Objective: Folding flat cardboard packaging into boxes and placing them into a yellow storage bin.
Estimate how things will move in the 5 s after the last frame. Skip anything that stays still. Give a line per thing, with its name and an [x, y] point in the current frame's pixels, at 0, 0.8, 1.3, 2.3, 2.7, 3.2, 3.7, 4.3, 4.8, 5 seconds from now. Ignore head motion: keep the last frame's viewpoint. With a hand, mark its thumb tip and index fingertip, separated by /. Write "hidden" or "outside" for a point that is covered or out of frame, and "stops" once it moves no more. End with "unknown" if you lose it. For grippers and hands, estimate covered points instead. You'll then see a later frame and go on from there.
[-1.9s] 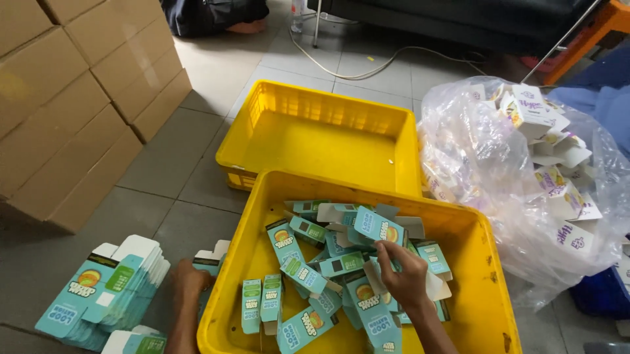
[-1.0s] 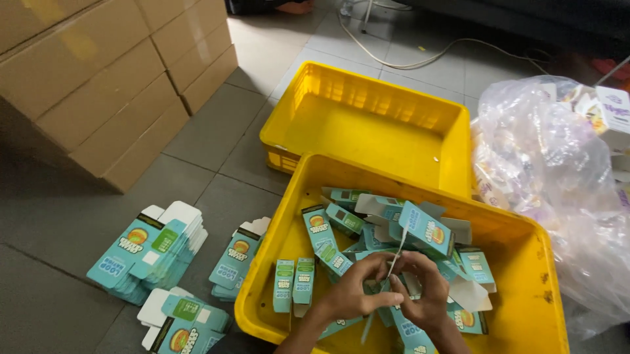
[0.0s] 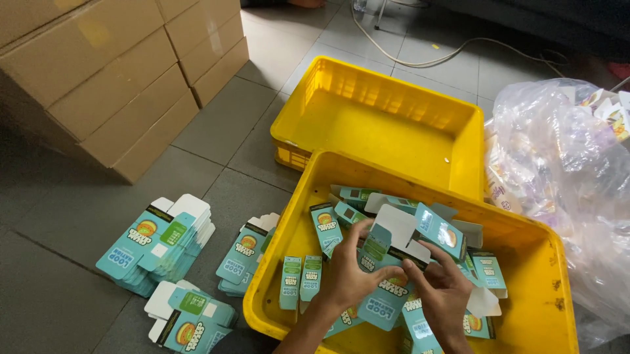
teal cream cracker carton: [388, 271] [395, 281] [395, 297] [388, 287] [386, 284] [388, 282] [382, 289] [381, 287] [336, 224] [336, 224]
left hand: [402, 275]/[375, 223] [403, 278]/[398, 236] [396, 286]/[396, 269] [403, 291]/[392, 236] [404, 284]/[395, 235] [403, 275]/[400, 242] [393, 263]/[398, 257] [393, 258]/[397, 253] [246, 231]/[223, 221] [250, 252]/[234, 248]
right hand: [407, 269]/[421, 242] [407, 284]/[414, 270] [404, 296]/[416, 282] [415, 273]/[410, 255] [420, 272]/[414, 257] [420, 271]/[414, 260] [403, 281]/[403, 255] [408, 278]/[407, 258] [437, 265]/[442, 244] [422, 263]/[427, 250]

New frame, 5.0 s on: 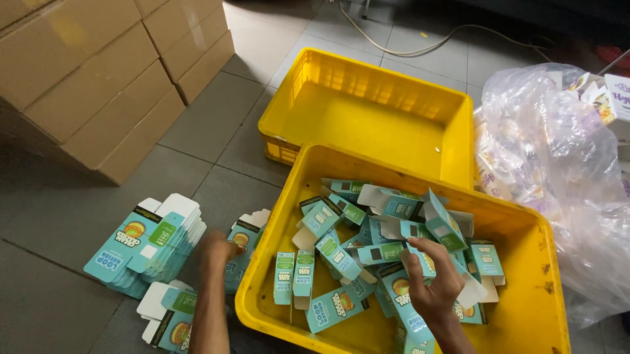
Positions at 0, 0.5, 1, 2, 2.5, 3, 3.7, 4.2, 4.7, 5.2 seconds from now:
teal cream cracker carton: [241, 246] [232, 201] [371, 248] [372, 234] [371, 248] [366, 269] [363, 258] [362, 265] stops
left hand: [241, 251]/[225, 248] [227, 213]/[225, 212] [355, 262]/[368, 244] [362, 243]/[345, 195] [355, 260]/[357, 201] [350, 264]/[359, 230] [353, 261]/[363, 225] [357, 264]/[368, 227] [358, 268]/[370, 222] [360, 271]/[375, 226]
right hand: [410, 256]/[415, 243] [403, 258]/[405, 251] [368, 250]/[371, 216] [378, 237]/[377, 229] [376, 257]/[379, 226] [379, 265]/[404, 220] [380, 252]/[371, 240] [378, 254]/[374, 241] [385, 248]/[380, 230] [389, 248]/[385, 235]

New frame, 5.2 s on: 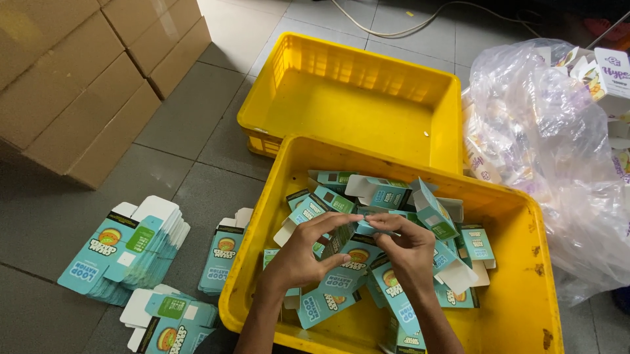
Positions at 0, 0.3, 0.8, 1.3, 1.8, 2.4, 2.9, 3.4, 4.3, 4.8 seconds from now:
teal cream cracker carton: [349, 260] [349, 259] [347, 262] [349, 260] [328, 217] stops
teal cream cracker carton: [223, 254] [223, 254] [223, 254] [223, 254] [225, 246] [222, 234] [322, 222] [339, 236] [350, 226] [355, 242]
left hand: [347, 264]/[361, 217] [346, 254]/[353, 213] [341, 258]/[345, 228] [342, 252]/[345, 207] [230, 231]/[207, 228] [215, 239]/[207, 232] [303, 245]/[306, 232] [357, 279]/[359, 234] [357, 239]/[327, 181] [356, 254]/[341, 192]
right hand: [376, 238]/[372, 225] [362, 247]/[361, 222] [359, 249]/[363, 211] [368, 241]/[367, 219] [378, 214]/[410, 184] [371, 215]/[388, 191] [340, 240]/[351, 214] [347, 255]/[347, 216] [372, 225]/[393, 197] [367, 244]/[371, 222]

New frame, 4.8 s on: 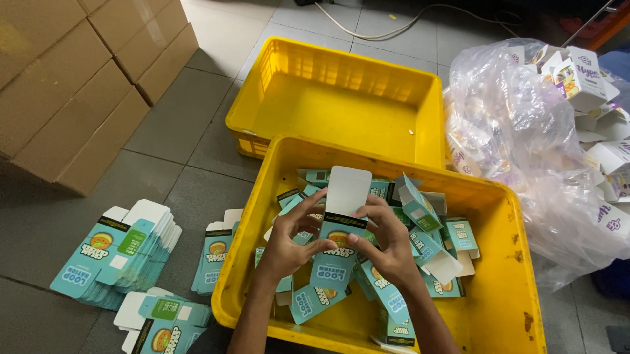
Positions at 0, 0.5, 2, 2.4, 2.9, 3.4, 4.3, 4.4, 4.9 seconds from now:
teal cream cracker carton: [340, 236] [335, 250] [334, 246] [333, 248] [329, 262] [328, 265] [335, 261] [334, 259] [343, 260]
left hand: [341, 247]/[325, 188] [339, 253]/[327, 203] [341, 253]/[340, 206] [344, 255]/[341, 203] [339, 238]/[344, 206] [331, 235]/[341, 206] [333, 228]/[336, 203] [335, 227]/[336, 203] [333, 227]/[331, 212]
right hand: [351, 237]/[354, 216] [347, 241]/[351, 221] [354, 234]/[349, 215] [361, 233]/[351, 221] [352, 241]/[349, 213] [371, 237]/[354, 212] [348, 241]/[360, 202] [350, 238]/[358, 211] [358, 240]/[362, 219]

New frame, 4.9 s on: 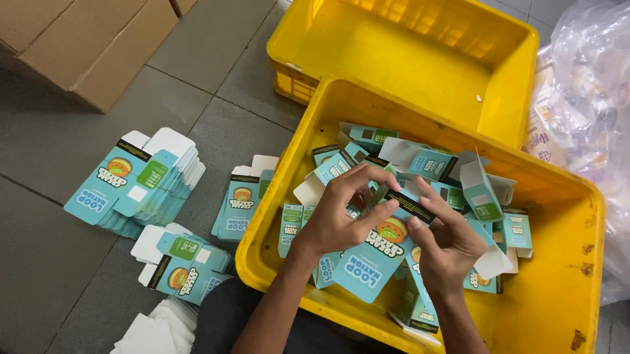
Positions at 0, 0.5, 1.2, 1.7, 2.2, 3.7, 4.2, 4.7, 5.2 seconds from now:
teal cream cracker carton: [382, 241] [391, 211] [391, 211] [385, 203] [388, 188] [344, 155] stops
teal cream cracker carton: [240, 204] [240, 204] [238, 199] [227, 134] [306, 170] [394, 201] [418, 189] [429, 223] [428, 235]
left hand: [393, 210]/[395, 192] [322, 168]/[305, 106] [229, 197]/[219, 194] [213, 145]/[208, 140] [280, 144]/[292, 147] [426, 222]/[392, 181] [400, 190]/[390, 131] [428, 226]/[434, 160] [418, 231]/[419, 186]
right hand: [411, 226]/[423, 204] [437, 198]/[477, 166] [405, 203]/[405, 201] [384, 211]/[419, 186] [406, 195]/[424, 176] [403, 210]/[404, 204] [443, 199]/[463, 150] [440, 228]/[442, 204] [460, 239]/[442, 211]

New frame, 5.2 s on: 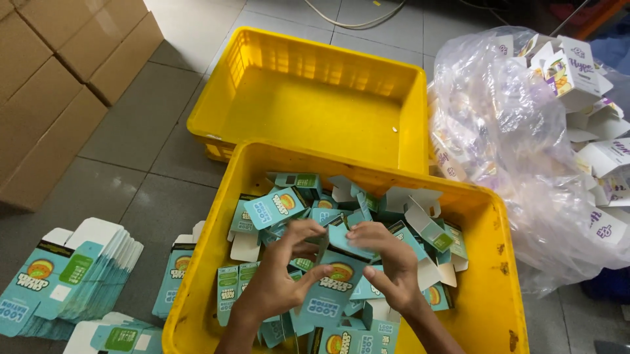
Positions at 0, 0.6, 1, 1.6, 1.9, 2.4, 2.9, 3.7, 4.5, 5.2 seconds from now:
teal cream cracker carton: [335, 277] [328, 270] [329, 272] [327, 277] [330, 285] [335, 289] [346, 294] [356, 288] stops
left hand: [332, 274]/[323, 231] [325, 275]/[339, 243] [327, 278]/[335, 222] [327, 276]/[338, 229] [326, 276]/[341, 231] [326, 282]/[346, 243] [336, 284]/[349, 250] [348, 276]/[353, 255] [347, 277]/[350, 254] [349, 276]/[349, 248]
right hand: [366, 274]/[348, 250] [348, 267]/[343, 247] [355, 259]/[346, 240] [361, 266]/[350, 245] [353, 288]/[349, 245] [351, 299]/[352, 252] [361, 291]/[355, 254] [370, 277]/[373, 251] [368, 276]/[368, 261] [374, 274]/[367, 253]

